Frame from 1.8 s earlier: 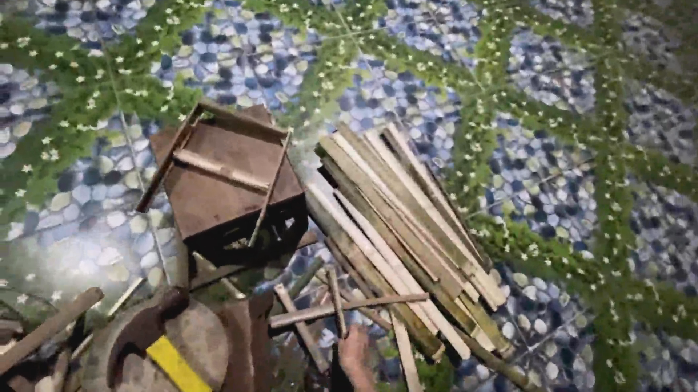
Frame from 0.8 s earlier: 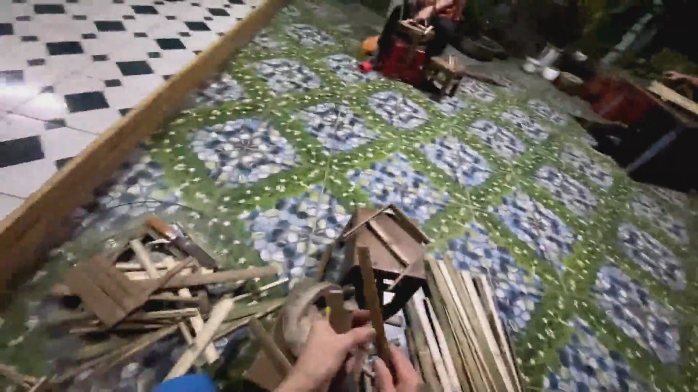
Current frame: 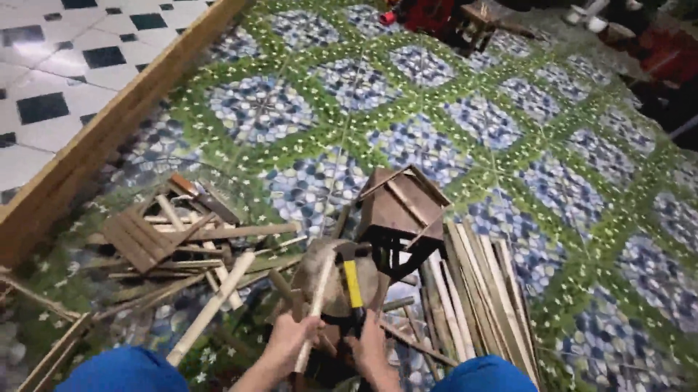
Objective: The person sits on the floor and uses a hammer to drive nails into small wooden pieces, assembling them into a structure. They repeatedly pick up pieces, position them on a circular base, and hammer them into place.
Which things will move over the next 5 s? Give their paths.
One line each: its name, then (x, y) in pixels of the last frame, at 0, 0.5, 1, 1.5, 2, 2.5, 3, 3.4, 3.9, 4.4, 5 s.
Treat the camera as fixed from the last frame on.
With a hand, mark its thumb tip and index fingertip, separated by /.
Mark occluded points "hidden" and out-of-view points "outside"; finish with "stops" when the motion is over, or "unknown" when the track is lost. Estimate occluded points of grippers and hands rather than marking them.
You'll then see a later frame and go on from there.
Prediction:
claw hammer with yellow and black handle: (353, 285) (409, 305) (361, 318) (364, 319) (363, 315) (368, 308) (364, 307) (370, 306) (368, 312) (358, 305) (366, 309)
short pale bamboo strip: (316, 305) (334, 301) (333, 301) (332, 304) (333, 306) (326, 331) (320, 340) (319, 334) (319, 338) (322, 321) (318, 318)
left hand: (321, 317)/(319, 326) (332, 323)/(336, 328) (332, 320)/(334, 327) (329, 318)/(333, 323) (330, 321)/(334, 326) (318, 364)/(319, 378) (312, 367)/(312, 379) (310, 365)/(310, 375) (309, 361)/(308, 371) (311, 354)/(306, 369) (313, 336)/(313, 348)
right hand: (353, 336)/(365, 316) (385, 329)/(391, 322) (357, 335)/(365, 329) (357, 333)/(367, 319) (346, 331)/(361, 326) (364, 322)/(370, 322) (359, 321)/(360, 321) (367, 320)/(369, 315) (362, 323)/(364, 321) (352, 322)/(360, 316) (356, 323)/(358, 320)

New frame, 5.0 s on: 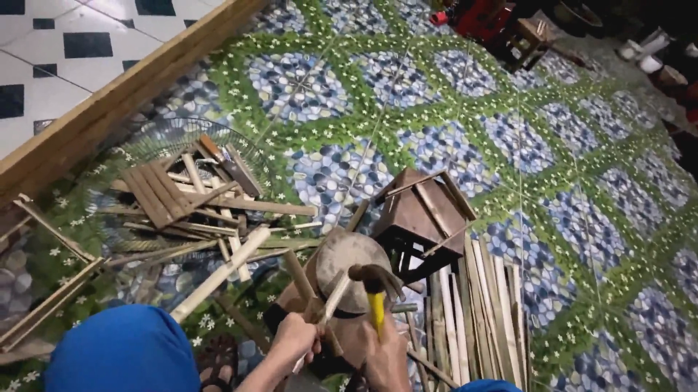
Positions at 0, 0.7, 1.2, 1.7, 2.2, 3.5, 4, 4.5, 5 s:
claw hammer with yellow and black handle: (377, 309) (367, 282) (373, 302) (370, 288) (376, 285) (414, 314) (430, 331) (406, 312) (388, 282)
short pale bamboo strip: (328, 309) (336, 275) (358, 288) (332, 264) (334, 265) (371, 270) (365, 262) (357, 252) (338, 267)
flat brown bamboo strip: hidden (326, 351) (339, 358) (307, 328) (314, 325) hidden hidden (334, 304) (328, 314)
left hand: (322, 327)/(321, 339) (331, 284)/(338, 298) (352, 292)/(361, 303) (332, 283)/(333, 292) (337, 286)/(338, 291) (355, 294)/(350, 296) (335, 276)/(330, 282) (362, 283)/(360, 281) (354, 286)/(350, 282)
right hand: (367, 323)/(368, 320) (368, 300)/(378, 283) (372, 272)/(370, 282) (368, 314)/(376, 298) (373, 304)/(374, 300) (415, 346)/(415, 334) (439, 362)/(432, 353) (406, 344)/(405, 326) (381, 303)/(382, 303)

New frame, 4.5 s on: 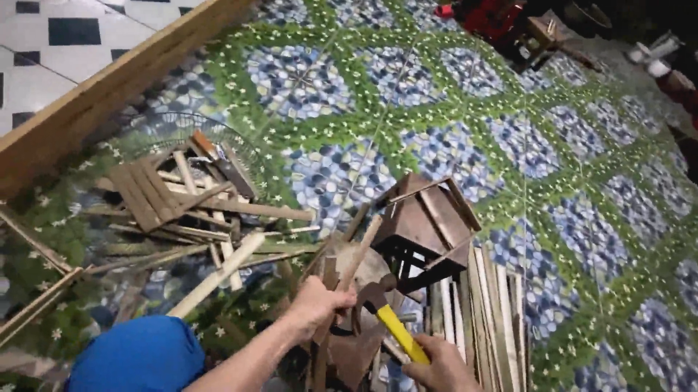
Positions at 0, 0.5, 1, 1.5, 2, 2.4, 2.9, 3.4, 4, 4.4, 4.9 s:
claw hammer with yellow and black handle: (401, 333) (384, 298) (373, 295) stops
short pale bamboo strip: (351, 269) (331, 283) (340, 276) (333, 280) (349, 289) (355, 286) stops
flat brown bamboo strip: (324, 324) (317, 334) (324, 330) (317, 328) (321, 335) (349, 322) (347, 308) (357, 294) (339, 332) (389, 285) (376, 269)
left hand: (355, 301)/(353, 299) (346, 303)/(342, 299) (354, 301)/(350, 296) (339, 292)/(327, 303) (357, 293)/(356, 282) (371, 303)/(378, 295) (361, 281)/(364, 277) (372, 280)/(375, 278) (371, 288)/(366, 291) (360, 293)/(361, 294) (361, 274)/(365, 253)
right hand: (400, 367)/(400, 346) (375, 319)/(376, 318) (359, 298)/(355, 298) (369, 299)/(367, 294) (373, 290)/(369, 275) (385, 286)/(380, 282) (375, 279)/(370, 272) (399, 269)/(401, 264) (375, 284)/(378, 288) (432, 275)/(433, 278) (423, 280)/(426, 282)

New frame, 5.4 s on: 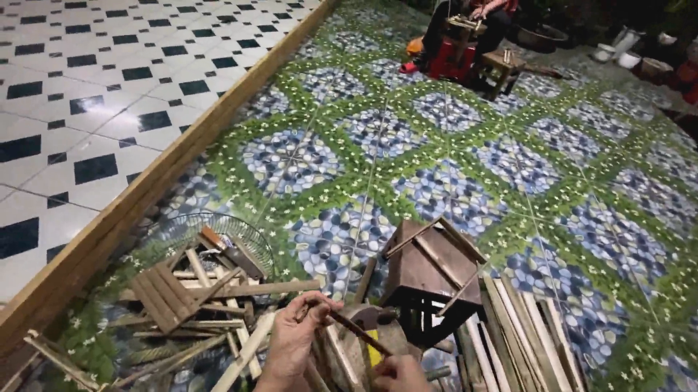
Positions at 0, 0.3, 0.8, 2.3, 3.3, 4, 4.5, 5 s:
flat brown bamboo strip: (354, 329) (328, 346) outside (318, 379) outside outside stops
left hand: (328, 301)/(330, 301) (336, 311)/(346, 313) (368, 360)/(376, 358) (348, 366)/(348, 365) (362, 368)/(361, 367) (354, 374)/(362, 370) (366, 368)/(366, 369) (364, 367)/(364, 371)
right hand: (375, 379)/(371, 377) (382, 362)/(378, 356) (384, 349)/(383, 345) (386, 390)/(379, 388) (383, 369)/(378, 366) (380, 369)/(378, 364) (374, 363)/(372, 360) (374, 364)/(373, 360)

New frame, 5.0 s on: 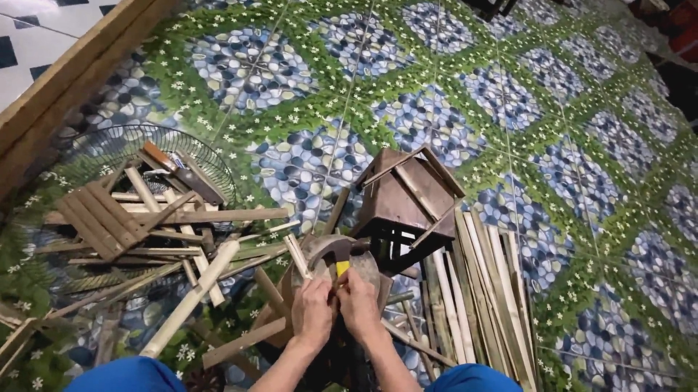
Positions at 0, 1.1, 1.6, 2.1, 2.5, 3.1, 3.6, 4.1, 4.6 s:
claw hammer with yellow and black handle: (342, 274) (339, 287) (346, 299) (379, 316) (371, 319) (383, 311) (371, 319) stops
flat brown bamboo strip: (257, 333) (223, 340) (240, 321) (268, 308) stops
left hand: (332, 293)/(331, 297) (292, 252)/(290, 254) (323, 265)/(324, 265) (334, 285)/(344, 284) (339, 287)/(345, 283) (342, 287)/(341, 285) (347, 283)/(339, 288) (344, 284)/(339, 289) (338, 293)/(343, 281)
right hand: (343, 291)/(342, 288) (329, 306)/(330, 301) (328, 325)/(331, 319) (370, 331)/(375, 330) (364, 334)/(371, 335) (371, 329)/(377, 333) (364, 336)/(375, 332) (363, 337)/(376, 328) (364, 334)/(372, 332)

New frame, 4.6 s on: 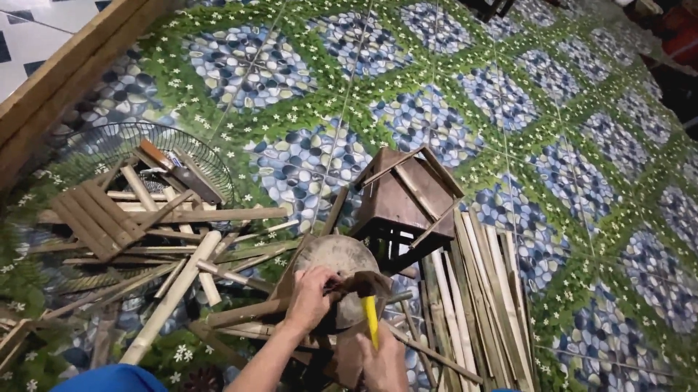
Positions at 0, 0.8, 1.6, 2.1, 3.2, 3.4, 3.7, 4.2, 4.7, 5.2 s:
claw hammer with yellow and black handle: (371, 320) (396, 333) (385, 341) (385, 341) hidden hidden hidden hidden hidden hidden
flat brown bamboo strip: (265, 309) (263, 321) (282, 309) stops
left hand: (336, 295)/(341, 284) (338, 281)/(341, 281) outside outside outside outside outside outside outside outside
right hand: (362, 336)/(370, 334) (390, 346)/(393, 348) outside outside outside outside outside outside outside outside

